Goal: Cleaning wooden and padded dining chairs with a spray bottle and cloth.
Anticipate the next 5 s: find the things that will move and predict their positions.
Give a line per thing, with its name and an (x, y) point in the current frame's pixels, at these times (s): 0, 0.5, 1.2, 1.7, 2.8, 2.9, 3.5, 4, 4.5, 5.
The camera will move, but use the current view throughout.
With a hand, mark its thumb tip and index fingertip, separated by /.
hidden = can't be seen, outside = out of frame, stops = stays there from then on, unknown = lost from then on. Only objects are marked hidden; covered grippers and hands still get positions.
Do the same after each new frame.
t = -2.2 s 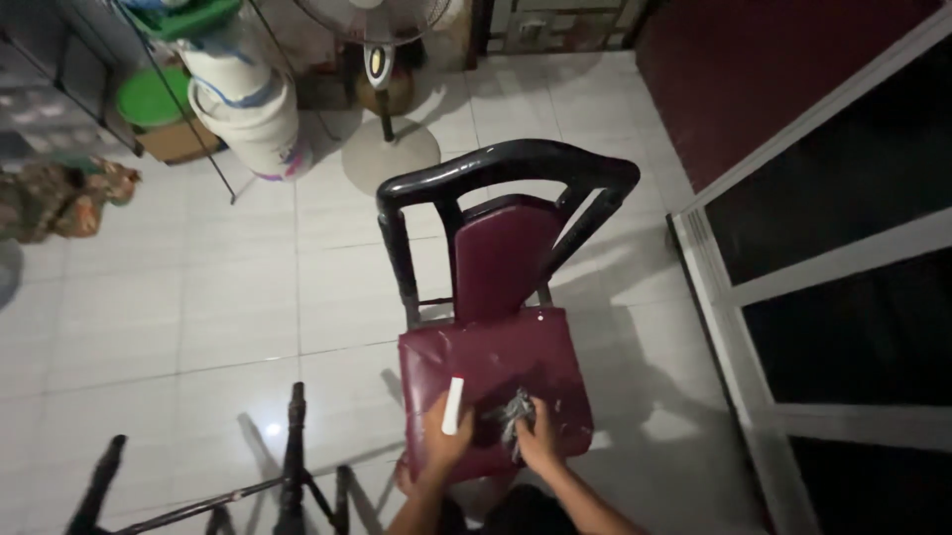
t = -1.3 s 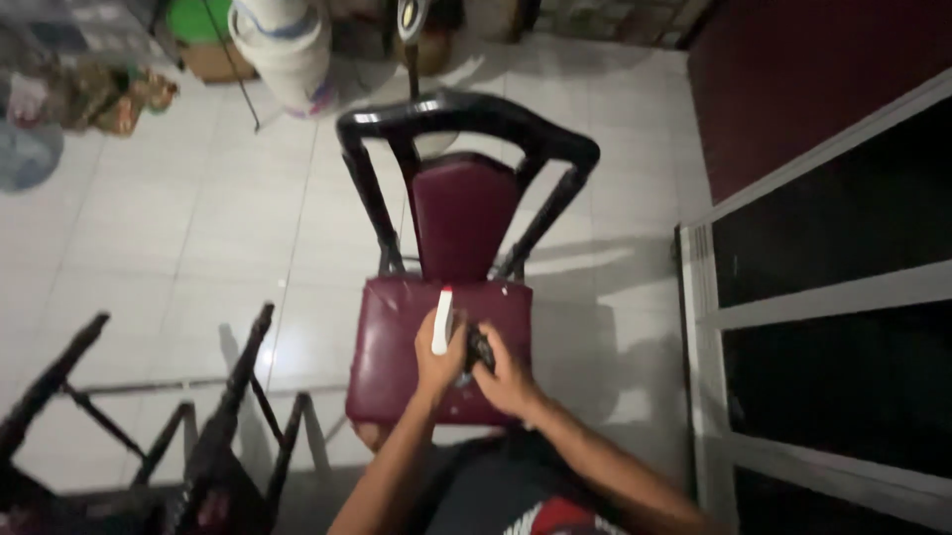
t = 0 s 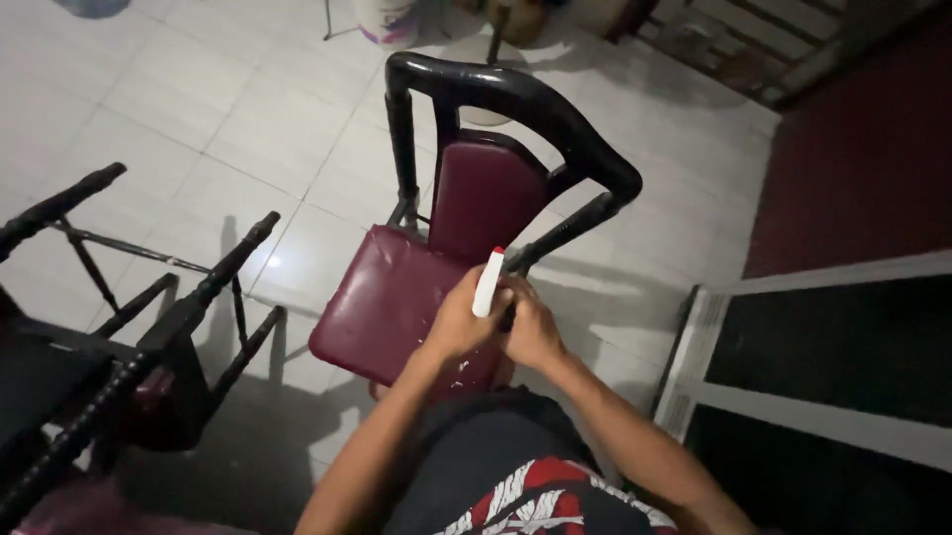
black wooden chair with maroon padding: (464, 238) (464, 238) (483, 242) (472, 241) outside outside outside outside outside outside
spray bottle with white and red trigger head: (489, 288) (514, 310) (564, 313) (626, 310) outside outside outside (497, 517) (476, 355) (395, 401)
gray patterned cleaning cloth: (510, 297) (533, 295) (566, 293) (620, 291) outside outside outside (478, 532) (461, 372) (447, 427)
left hand: (507, 291)/(496, 264) (535, 326)/(526, 291) (535, 117)/(502, 104) (541, 103)/(546, 106) outside outside outside outside outside outside
right hand: (493, 319)/(500, 275) (513, 330)/(510, 299) (558, 300)/(575, 285) (615, 299)/(635, 271) outside outside outside (494, 531)/(461, 531) (470, 372)/(450, 371) (402, 415)/(379, 427)

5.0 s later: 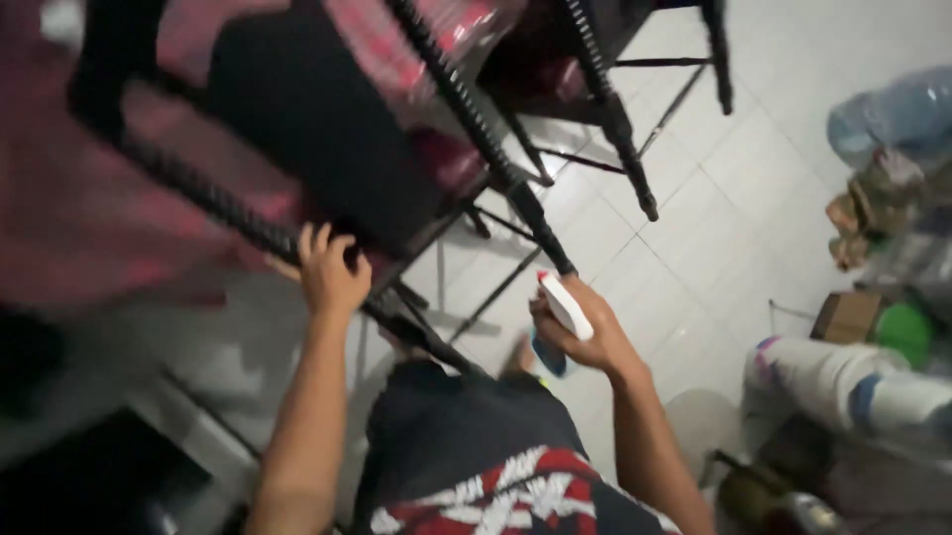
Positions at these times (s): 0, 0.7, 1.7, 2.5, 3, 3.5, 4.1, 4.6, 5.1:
black wooden chair with maroon padding: (357, 156) (335, 125) stops
spray bottle with white and red trigger head: (561, 320) (477, 310) (384, 242) (305, 250) (317, 244) (319, 240) (301, 241) (310, 230) (282, 219)
gray patterned cleaning cloth: (520, 360) (461, 318) (416, 237) (363, 173) (333, 184) (335, 189) (336, 162) (341, 159) (339, 153)
left hand: (361, 259)/(350, 246) (491, 344)/(443, 278) (426, 245)/(372, 212) (274, 219)/(261, 195) (324, 195)/(298, 183) (338, 208)/(298, 183) (314, 212)/(302, 199) (323, 207)/(315, 202) (291, 188)/(279, 174)
right hand: (542, 319)/(541, 296) (459, 322)/(449, 307) (404, 272)/(386, 219) (379, 167)/(365, 131) (351, 203)/(326, 170) (356, 195)/(344, 184) (361, 155)/(333, 126) (364, 156)/(337, 126) (360, 139)/(336, 122)

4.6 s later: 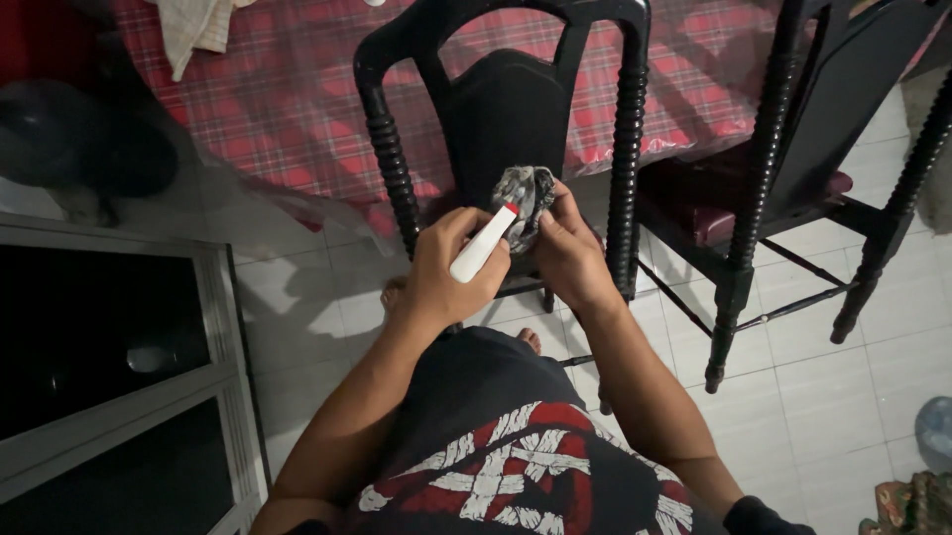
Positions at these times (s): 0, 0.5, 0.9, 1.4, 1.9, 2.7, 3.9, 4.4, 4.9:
spray bottle with white and red trigger head: (479, 250) (447, 219) (423, 197) (427, 192) (424, 194) (425, 201) stops
gray patterned cleaning cloth: (524, 204) (517, 193) (517, 88) (493, 67) (448, 75) (491, 63) (563, 37) (571, 36) (570, 39)
left hand: (502, 240)/(496, 231) (470, 201)/(469, 185) (437, 159)/(435, 146) (441, 163)/(435, 145) (432, 156)/(417, 123) (437, 164)/(430, 146) stops
right hand: (545, 214)/(536, 176) (542, 195)/(529, 169) (515, 104)/(528, 74) (501, 91)/(487, 64) (440, 130)/(421, 108) (504, 72)/(490, 48) (578, 38)/(580, 24) (579, 47)/(581, 33) (578, 57)/(575, 33)

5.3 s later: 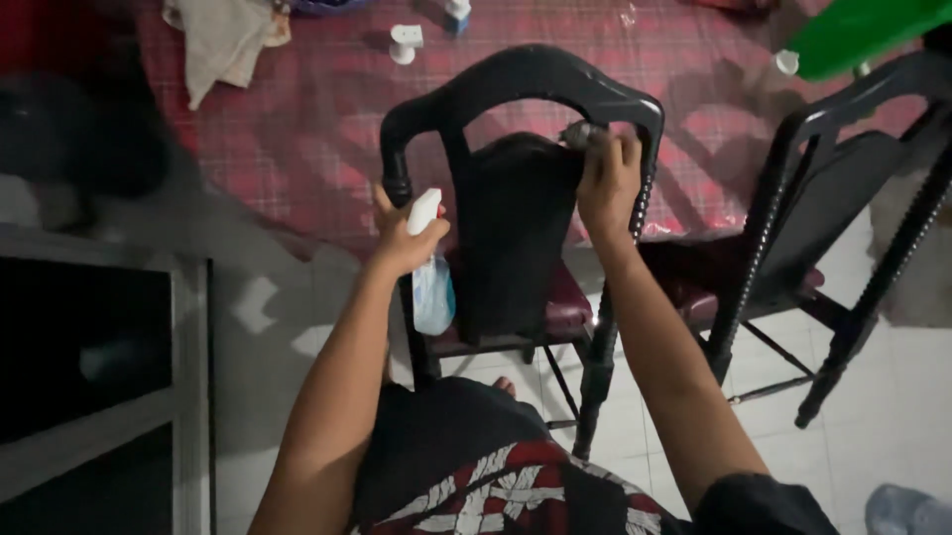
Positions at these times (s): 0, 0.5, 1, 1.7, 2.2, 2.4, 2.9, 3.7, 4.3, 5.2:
spray bottle with white and red trigger head: (430, 256) (431, 259) (427, 259) (434, 257) (456, 307) (479, 323) (472, 316) (471, 311) (454, 306) (481, 329)
gray patterned cleaning cloth: (583, 137) (573, 163) (521, 142) (562, 253) (557, 293) (523, 290) (510, 267) (523, 280) (511, 285) (536, 265)
left hand: (444, 225)/(438, 206) (442, 225)/(437, 202) (441, 225)/(432, 190) (446, 223)/(438, 203) (487, 287)/(482, 269) (495, 286)/(501, 277) (513, 301)/(510, 272) (511, 301)/(496, 276) (491, 290)/(472, 263) (500, 323)/(517, 297)
right hand: (596, 150)/(598, 134) (582, 172)/(581, 161) (468, 185)/(462, 171) (579, 240)/(569, 234) (588, 288)/(561, 267) (536, 285)/(529, 257) (514, 301)/(523, 270) (511, 297)/(504, 282) (520, 304)/(511, 284) (541, 268)/(527, 251)

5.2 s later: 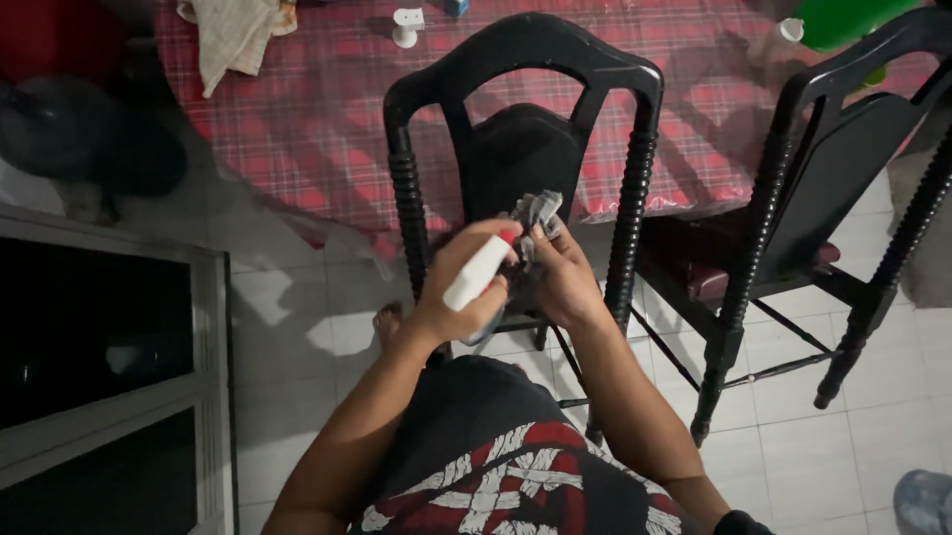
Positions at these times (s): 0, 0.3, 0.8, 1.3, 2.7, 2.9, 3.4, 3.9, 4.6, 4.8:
spray bottle with white and red trigger head: (478, 279) (456, 267) (466, 269) (452, 266) (435, 253) stops
gray patterned cleaning cloth: (534, 226) (530, 220) (525, 217) (515, 223) (375, 103) (403, 121) (467, 109) (516, 37) (589, 36) (516, 42)
left hand: (496, 274)/(512, 246) (484, 252)/(486, 238) (499, 259)/(496, 252) (480, 247)/(477, 243) (455, 211)/(438, 184) (449, 207)/(433, 175) (445, 209)/(433, 180) stops
right hand: (539, 228)/(525, 213) (535, 227)/(532, 212) (529, 228)/(519, 204) (518, 233)/(509, 213) (394, 119)/(369, 99) (421, 138)/(401, 113) (475, 118)/(478, 93) (524, 63)/(517, 21) (585, 57)/(590, 12) (534, 77)/(531, 20)

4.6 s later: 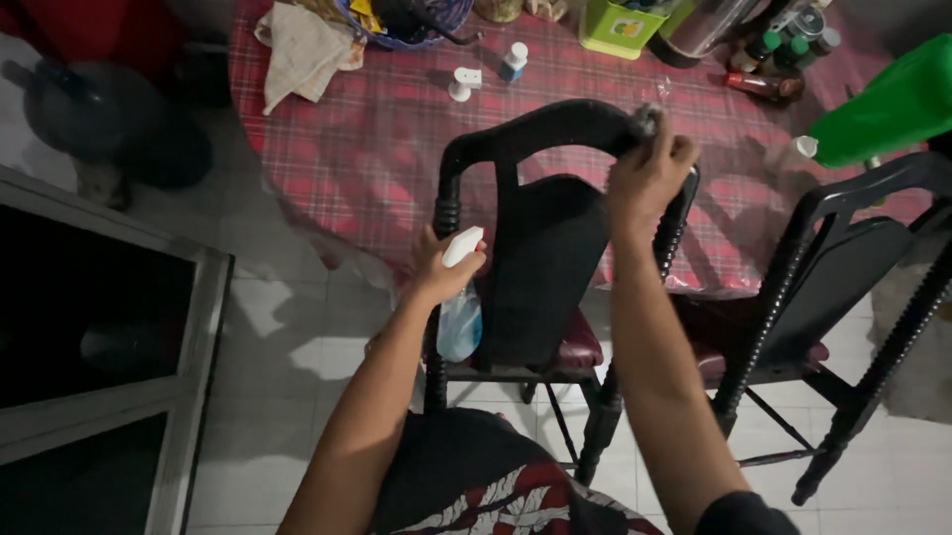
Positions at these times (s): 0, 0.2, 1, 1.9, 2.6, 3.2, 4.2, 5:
spray bottle with white and red trigger head: (461, 293) (462, 290) (462, 291) (464, 290) (464, 291) (482, 296) (491, 318) (488, 297)
gray patterned cleaning cloth: (646, 126) (580, 121) (692, 169) (688, 180) (705, 177) (569, 278) (561, 279) (562, 268)
left hand: (481, 259)/(476, 234) (478, 256)/(472, 229) (480, 257)/(478, 236) (480, 255)/(477, 237) (482, 255)/(479, 241) (504, 278)/(506, 261) (528, 288)/(543, 271) (521, 284)/(524, 271)
right hand: (637, 143)/(650, 107) (589, 153)/(598, 106) (690, 177)/(700, 146) (695, 194)/(712, 164) (703, 190)/(721, 167) (572, 275)/(571, 254) (563, 276)/(554, 261) (567, 265)/(560, 249)

